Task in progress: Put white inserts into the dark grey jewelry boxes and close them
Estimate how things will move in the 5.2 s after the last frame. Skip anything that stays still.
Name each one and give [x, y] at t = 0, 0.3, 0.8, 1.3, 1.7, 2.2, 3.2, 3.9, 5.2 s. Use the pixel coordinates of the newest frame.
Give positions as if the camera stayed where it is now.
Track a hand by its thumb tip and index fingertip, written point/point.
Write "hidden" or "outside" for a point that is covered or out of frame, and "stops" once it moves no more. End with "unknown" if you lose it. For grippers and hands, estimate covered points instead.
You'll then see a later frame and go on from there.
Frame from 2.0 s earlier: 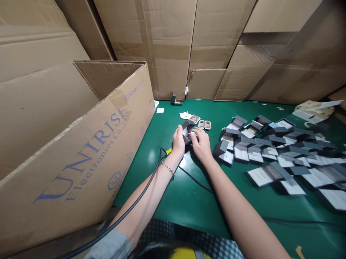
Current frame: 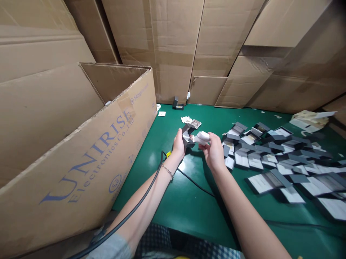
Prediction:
dark grey jewelry box: [188, 136] [190, 136] [193, 138] [193, 138] [193, 136] [194, 137] stops
white hinged insert: [202, 138] [199, 140] [199, 142] [196, 145] [195, 141] [196, 140] [197, 141] [195, 142] [194, 141]
left hand: [180, 128]/[189, 130] [184, 128]/[192, 131] [187, 128]/[193, 132] [189, 129]/[194, 133] [185, 128]/[192, 131] [187, 129]/[193, 131] stops
right hand: [209, 134]/[208, 135] [205, 135]/[209, 138] [205, 138]/[206, 136] [197, 143]/[202, 137] [192, 144]/[195, 141] [192, 144]/[201, 137] [193, 144]/[199, 137] [191, 145]/[193, 138] [191, 144]/[192, 139]

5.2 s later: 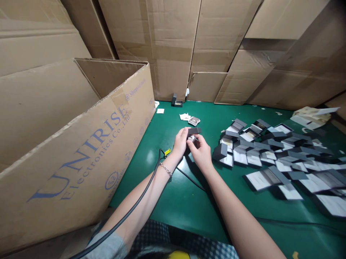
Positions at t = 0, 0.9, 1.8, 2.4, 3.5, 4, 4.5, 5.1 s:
dark grey jewelry box: [194, 135] [195, 135] [193, 134] [190, 132] [189, 130] [194, 131] [211, 148] [217, 132]
left hand: [187, 127]/[192, 130] [187, 128]/[194, 131] [185, 127]/[191, 131] [181, 125]/[188, 129] [179, 127]/[193, 131] [188, 128]/[195, 132] [196, 137]/[199, 137] [202, 144]/[203, 140]
right hand: [189, 141]/[190, 136] [191, 139]/[189, 140] [188, 140]/[186, 139] [185, 149]/[183, 135] [191, 146]/[183, 136] [195, 147]/[189, 136] [207, 162]/[200, 153] [183, 115]/[183, 111]

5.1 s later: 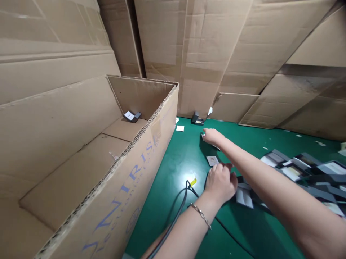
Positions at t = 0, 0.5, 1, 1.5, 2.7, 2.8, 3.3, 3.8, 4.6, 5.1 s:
dark grey jewelry box: [197, 119] [192, 126] [203, 148] [195, 151] [199, 156] [199, 155] [201, 156] [202, 156] [203, 158] [214, 166]
white insert card: [210, 139] [210, 139] [210, 139] [210, 139] [210, 139] [210, 139] [210, 139] [209, 143] [235, 164] [237, 169]
right hand: [205, 135]/[204, 130] [197, 131]/[196, 130] [205, 160]/[204, 162] [208, 159]/[214, 148] [215, 148]/[212, 145] [216, 145]/[213, 141] [208, 142]/[207, 140] [206, 142]/[208, 143] [236, 159]/[231, 159] [233, 167]/[229, 161]

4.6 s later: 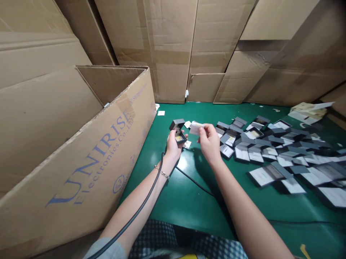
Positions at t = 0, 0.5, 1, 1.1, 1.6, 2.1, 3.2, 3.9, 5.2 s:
dark grey jewelry box: [178, 132] [187, 138] [190, 136] [190, 136] [186, 136] [189, 137] [193, 137] [191, 137] [196, 141]
white insert card: [196, 129] [199, 132] [193, 139] [192, 139] [189, 136] [191, 139] hidden hidden hidden
left hand: [176, 129]/[179, 128] [186, 134]/[186, 133] [184, 132]/[193, 134] [183, 130]/[194, 132] [179, 131]/[190, 132] [180, 131]/[192, 131] [190, 134]/[194, 132] [191, 145]/[191, 133] [195, 147]/[196, 138]
right hand: [201, 127]/[199, 129] [199, 134]/[198, 131] [194, 137]/[191, 136] stops

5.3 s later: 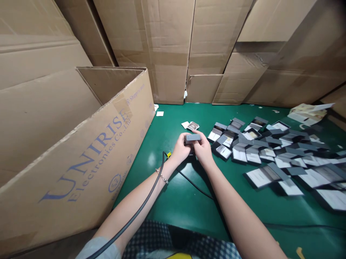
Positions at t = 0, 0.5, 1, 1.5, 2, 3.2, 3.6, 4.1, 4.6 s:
dark grey jewelry box: [192, 141] [172, 135] [174, 135] [175, 136] [182, 136] [186, 137] [187, 137] [188, 138] [194, 140]
white insert card: hidden [171, 134] [173, 134] [175, 134] [182, 136] hidden hidden hidden hidden
small white square card: hidden [183, 144] [190, 137] [189, 136] [193, 136] [188, 137] [186, 139] [188, 138] hidden
left hand: [191, 146]/[190, 136] [177, 133]/[173, 131] [180, 137]/[175, 131] [182, 138]/[180, 130] [188, 141]/[186, 133] [190, 142]/[189, 136] [189, 143]/[188, 137] [191, 143]/[190, 137] [193, 148]/[195, 139]
right hand: [193, 139]/[192, 133] [187, 144]/[187, 137] [193, 140]/[189, 136] [189, 140]/[189, 131] [196, 134]/[196, 132] [192, 141]/[187, 138] [190, 141]/[184, 138] [192, 138]/[192, 138] [191, 140]/[190, 135]

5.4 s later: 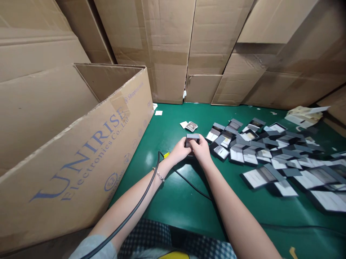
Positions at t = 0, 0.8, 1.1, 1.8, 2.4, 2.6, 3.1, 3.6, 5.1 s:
dark grey jewelry box: [192, 140] [192, 142] [189, 141] [182, 139] [177, 138] [177, 137] [178, 137] [185, 142] [184, 143]
white hinged insert: [191, 126] [191, 126] [191, 126] [191, 126] [190, 126] [188, 133] [203, 143] stops
left hand: [191, 150]/[193, 140] [190, 143]/[193, 142] [188, 139]/[191, 138] [181, 132]/[181, 133] [174, 131]/[178, 134] [173, 131]/[178, 134] [175, 131]/[179, 133] [186, 134]/[190, 137] [186, 137]/[193, 140]
right hand: [190, 139]/[189, 139] [193, 140]/[189, 139] [191, 139]/[188, 134] [191, 140]/[187, 132] [185, 132]/[189, 126] [186, 136]/[187, 134] [205, 137]/[198, 140] stops

